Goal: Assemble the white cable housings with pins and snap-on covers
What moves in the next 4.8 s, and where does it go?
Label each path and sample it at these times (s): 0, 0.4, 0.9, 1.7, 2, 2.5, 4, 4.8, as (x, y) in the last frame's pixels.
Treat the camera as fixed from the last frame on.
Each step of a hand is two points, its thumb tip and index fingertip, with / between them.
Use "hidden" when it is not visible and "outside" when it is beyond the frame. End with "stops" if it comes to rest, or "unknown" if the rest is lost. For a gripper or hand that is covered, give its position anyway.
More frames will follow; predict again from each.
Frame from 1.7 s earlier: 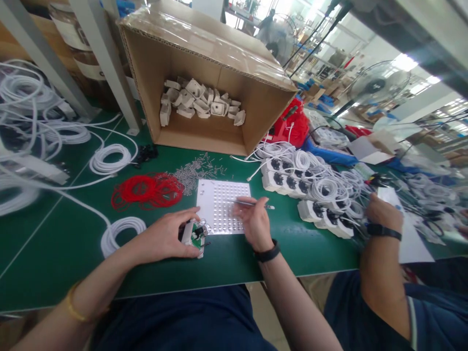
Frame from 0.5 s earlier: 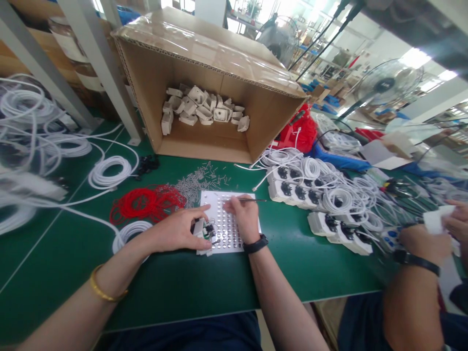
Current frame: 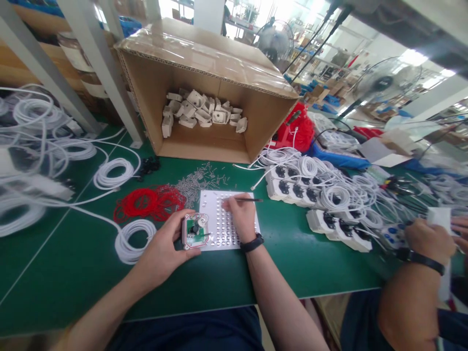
white housing with green circuit board and coiled cable: (195, 231) (190, 242) (192, 242) (191, 243) (190, 242) (190, 243) stops
metal tweezers: (246, 200) (245, 220) (229, 241) (230, 243) (229, 242) hidden (229, 241) (231, 263)
left hand: (199, 246)/(195, 214) (198, 256)/(184, 225) (199, 261)/(185, 226) (199, 262)/(185, 228) (198, 259)/(185, 226) (198, 260)/(185, 227) (196, 260)/(183, 227) (195, 260)/(178, 226)
right hand: (229, 197)/(234, 199) (236, 216)/(236, 217) (217, 240)/(222, 240) stops

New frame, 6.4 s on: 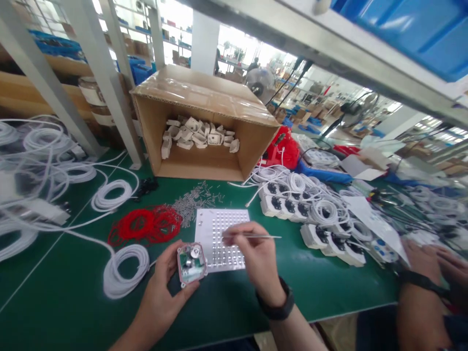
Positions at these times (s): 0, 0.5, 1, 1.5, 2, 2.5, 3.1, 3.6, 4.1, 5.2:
white housing with green circuit board and coiled cable: (192, 263) (194, 264) (195, 265) (197, 266) (191, 263) (198, 278) (190, 278) (187, 272) (189, 271) (184, 264)
metal tweezers: (254, 236) (269, 239) (281, 241) (290, 243) hidden hidden (205, 263) (210, 263) (210, 268) (230, 279)
white snap-on cover: hidden hidden (241, 213) (273, 265) (264, 266) (220, 262) (194, 271) (188, 265) (190, 265) (221, 244)
right hand: (235, 229)/(231, 232) (220, 146)/(223, 145) (251, 200)/(253, 211) (280, 245)/(279, 244) (266, 262)/(257, 245) (223, 249)/(212, 246) (196, 275)/(198, 246) (183, 283)/(186, 265) (186, 288)/(196, 258) (244, 265)/(219, 273)

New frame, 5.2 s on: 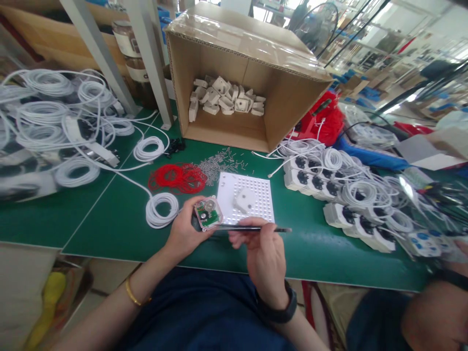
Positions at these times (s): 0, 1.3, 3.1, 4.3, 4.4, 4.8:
white housing with green circuit board and coiled cable: (208, 214) (208, 216) (211, 216) (219, 219) (215, 218) (206, 214)
metal tweezers: (252, 228) (242, 238) (270, 195) (227, 211) (223, 212) hidden
white snap-on cover: (245, 200) (245, 200) (245, 200) (218, 216) (212, 215) (203, 212)
left hand: (215, 224)/(203, 199) (215, 228)/(204, 203) (215, 231)/(206, 202) (222, 225)/(215, 198) (219, 224)/(212, 195) (198, 217)/(201, 192)
right hand: (267, 219)/(242, 222) (221, 231)/(219, 231) (262, 200)/(264, 193) (222, 217)/(216, 197) (216, 219)/(214, 194) (205, 226)/(207, 209)

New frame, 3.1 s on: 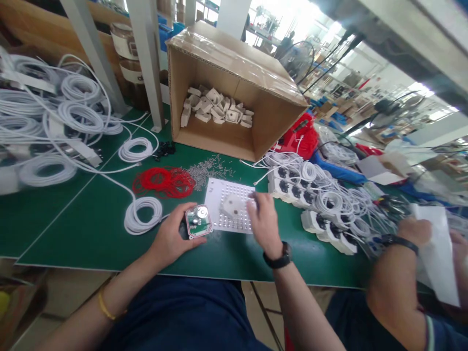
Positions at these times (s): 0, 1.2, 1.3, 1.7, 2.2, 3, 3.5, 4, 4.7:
metal tweezers: (256, 201) (216, 215) (212, 216) hidden hidden (208, 247) hidden hidden (224, 204)
white snap-on cover: (233, 206) (207, 219) (202, 218) (193, 215) (194, 215) hidden hidden hidden hidden
left hand: (202, 236)/(195, 206) (210, 229)/(205, 202) (207, 228)/(202, 199) (188, 220)/(190, 196) (187, 203)/(192, 207) (185, 175)/(186, 173) (216, 165)/(213, 164) (221, 155)/(216, 154) (182, 205)/(179, 204)
right hand: (249, 205)/(250, 199) (211, 221)/(206, 201) (205, 222)/(204, 198) (193, 229)/(196, 213) (197, 224)/(196, 213) (211, 236)/(201, 225) (225, 176)/(226, 173) (232, 180)/(232, 180) (215, 211)/(212, 210)

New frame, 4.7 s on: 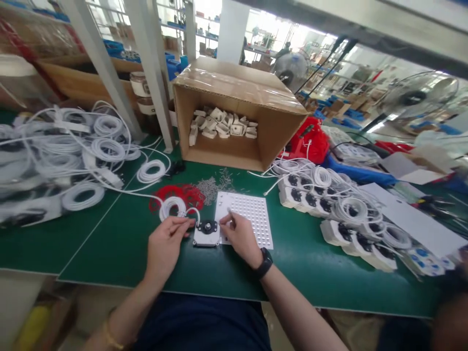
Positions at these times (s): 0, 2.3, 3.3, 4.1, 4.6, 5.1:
metal tweezers: (232, 218) hidden (252, 240) (239, 244) (236, 249) (233, 253)
left hand: (191, 222)/(188, 221) (190, 249)/(193, 239) (189, 257)/(192, 255) (194, 266)/(200, 264) (203, 266)/(195, 265) (202, 260)/(195, 261)

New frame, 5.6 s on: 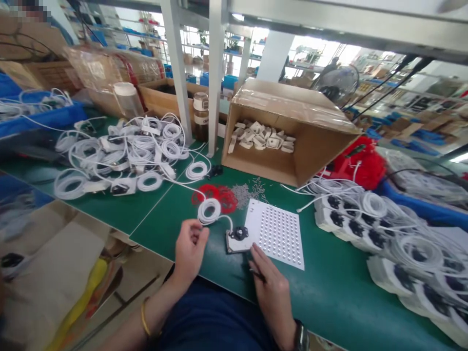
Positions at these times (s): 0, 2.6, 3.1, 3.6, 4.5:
metal tweezers: (257, 272) hidden (256, 241) (259, 245) hidden
white housing with green circuit board and coiled cable: hidden hidden (157, 205) (231, 254) (235, 247)
left hand: (207, 227)/(203, 225) (117, 47)/(122, 58) unknown

